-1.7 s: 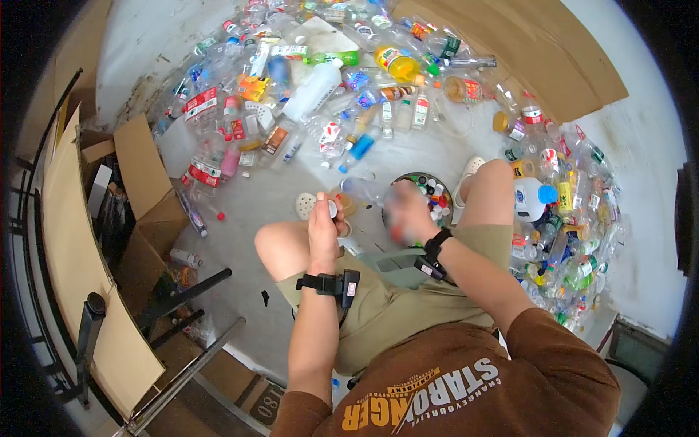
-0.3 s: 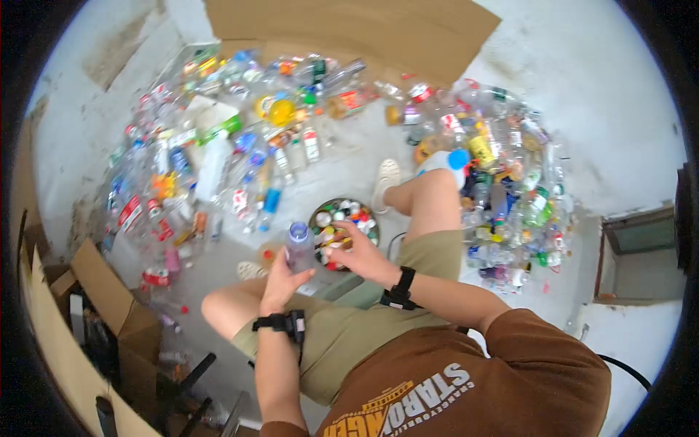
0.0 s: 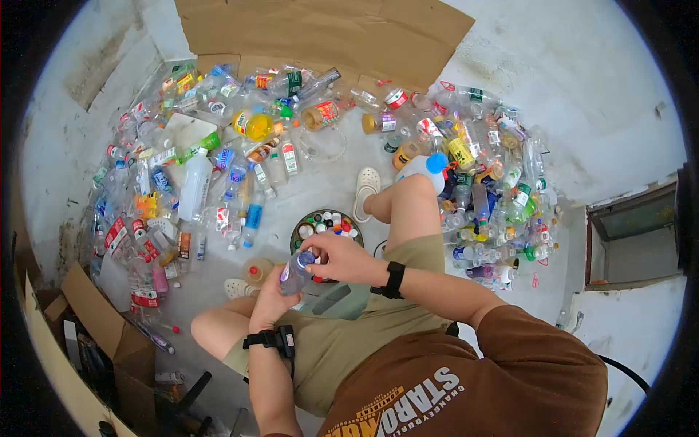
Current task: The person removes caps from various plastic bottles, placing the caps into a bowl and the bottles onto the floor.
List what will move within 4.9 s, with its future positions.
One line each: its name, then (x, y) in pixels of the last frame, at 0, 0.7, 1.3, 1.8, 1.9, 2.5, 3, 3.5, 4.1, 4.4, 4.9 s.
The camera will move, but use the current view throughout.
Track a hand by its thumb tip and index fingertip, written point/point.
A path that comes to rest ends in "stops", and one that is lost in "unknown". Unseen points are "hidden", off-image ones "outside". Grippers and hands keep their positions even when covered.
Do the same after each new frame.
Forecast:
small purple-tinted clear bottle: (295, 273) (420, 151) (478, 181) (462, 183) (459, 185) (451, 191) (443, 198) hidden hidden hidden hidden
left hand: (303, 295)/(293, 269) (284, 281)/(270, 260) (281, 282)/(275, 271) (284, 280)/(279, 274) (285, 281)/(280, 274) (287, 281)/(282, 275) (285, 283)/(281, 278) (282, 275)/(277, 269) (233, 246)/(229, 235) (219, 242)/(216, 232) (215, 227)/(212, 222)
right hand: (313, 270)/(307, 252) (459, 158)/(462, 148) (491, 185)/(497, 177) (468, 185)/(472, 178) (465, 188)/(468, 180) (458, 195)/(458, 188) (448, 202)/(447, 194) (449, 175)/(446, 170) (320, 122)/(317, 118) (297, 163)/(289, 152) (292, 166)/(304, 154)

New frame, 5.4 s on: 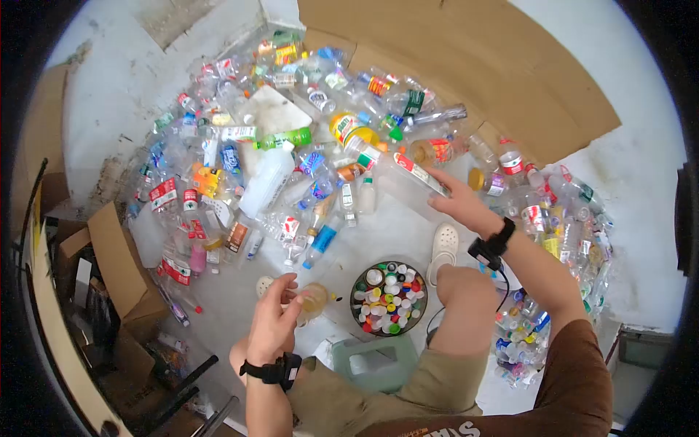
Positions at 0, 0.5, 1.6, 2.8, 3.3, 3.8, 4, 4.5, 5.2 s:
clear bottle with green neck band and red-white label: (402, 175) (407, 409) (401, 377) (390, 371) (393, 381) (386, 358) (391, 365) (390, 368) (381, 351)
silver-white bottle cap: (354, 143) (339, 421) hidden hidden hidden hidden hidden hidden hidden
left hand: (301, 300)/(295, 279) (355, 431)/(343, 404) (349, 387)/(344, 381) (337, 383)/(334, 379) (351, 404)/(344, 401) (321, 359)/(326, 358) (341, 379)/(334, 374) (342, 387)/(337, 387) (314, 340)/(319, 342)
right hand: (432, 202)/(428, 171) (452, 400)/(429, 370) (437, 368)/(424, 344) (423, 341)/(405, 344) (422, 339)/(398, 346) (425, 346)/(413, 330) (423, 334)/(401, 342) (430, 334)/(404, 338) (418, 351)/(410, 329)

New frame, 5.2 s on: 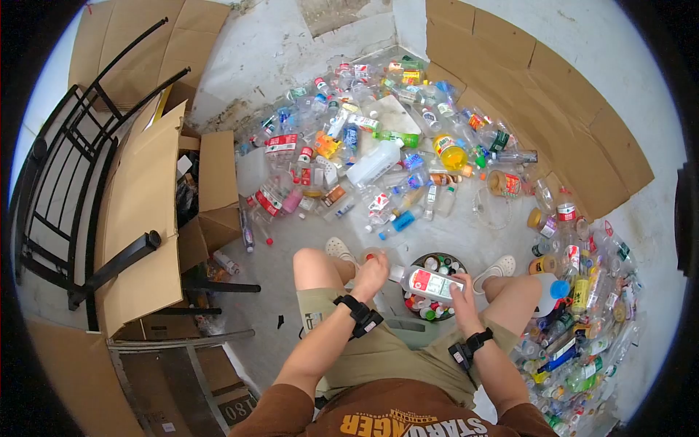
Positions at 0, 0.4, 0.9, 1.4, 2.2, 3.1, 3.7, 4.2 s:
thin metal pick tool: hidden hidden hidden (401, 253) (389, 252) (384, 255) hidden hidden
left hand: (383, 252)/(381, 265) (408, 267)/(398, 268) (399, 274)/(392, 269) (404, 269)/(400, 266) (391, 266)/(382, 259) (394, 281)/(387, 264) (396, 283)/(390, 265) (396, 285)/(393, 266)
right hand: (456, 284)/(454, 273) (454, 283)/(436, 294) (454, 281)/(432, 295) (458, 279)/(432, 294) (455, 287)/(445, 272) (457, 281)/(433, 287) stops

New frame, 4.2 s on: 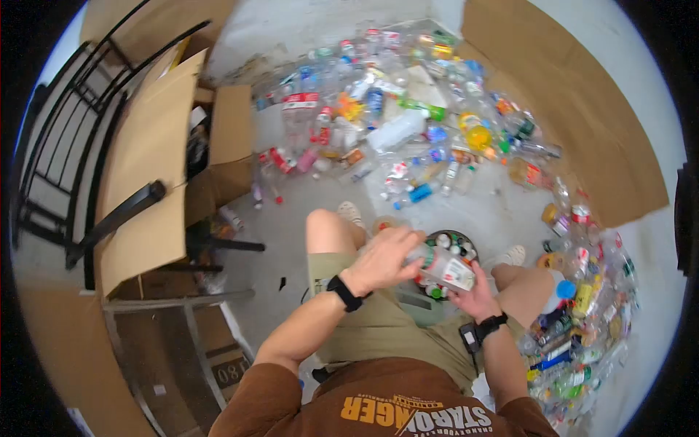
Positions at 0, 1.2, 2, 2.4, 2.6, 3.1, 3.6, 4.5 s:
clear bottle with green neck band and red-white label: (444, 268) (443, 260) (479, 240) (478, 245) (479, 253) (451, 244) (412, 240) (399, 234)
silver-white bottle cap: (414, 253) (398, 239) hidden hidden hidden hidden hidden hidden
thin metal pick tool: hidden hidden (416, 247) (432, 252) (438, 254) (379, 229) (343, 225) (346, 218)
left hand: (420, 258)/(419, 238) (407, 244)/(403, 230) (417, 251)/(417, 254) (439, 262)/(435, 255) (441, 260)/(442, 239) (380, 235)/(383, 217) (332, 221)/(342, 212) (335, 215)/(346, 207)
right hand: (477, 262)/(453, 263) (484, 267)/(467, 248) (502, 260)/(483, 247) (502, 261)/(481, 250) (498, 261)/(475, 254) (480, 260)/(466, 250) (434, 247)/(436, 245) (411, 245)/(423, 229)

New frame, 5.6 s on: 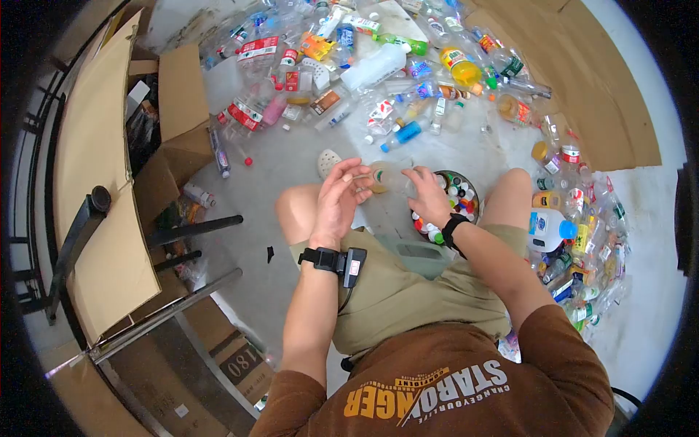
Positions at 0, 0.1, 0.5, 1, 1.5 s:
clear bottle with green neck band and red-white label: (393, 180) (395, 179) (396, 179) (409, 178) (403, 175)
left hand: (350, 176)/(358, 161) (349, 175)/(357, 162) (349, 176)/(358, 161) (353, 176)/(361, 163) (402, 197)/(397, 172)
right hand: (414, 200)/(406, 172) (415, 199)/(409, 169) (415, 199)/(412, 170) (417, 194)/(426, 168) (421, 229)/(419, 192)

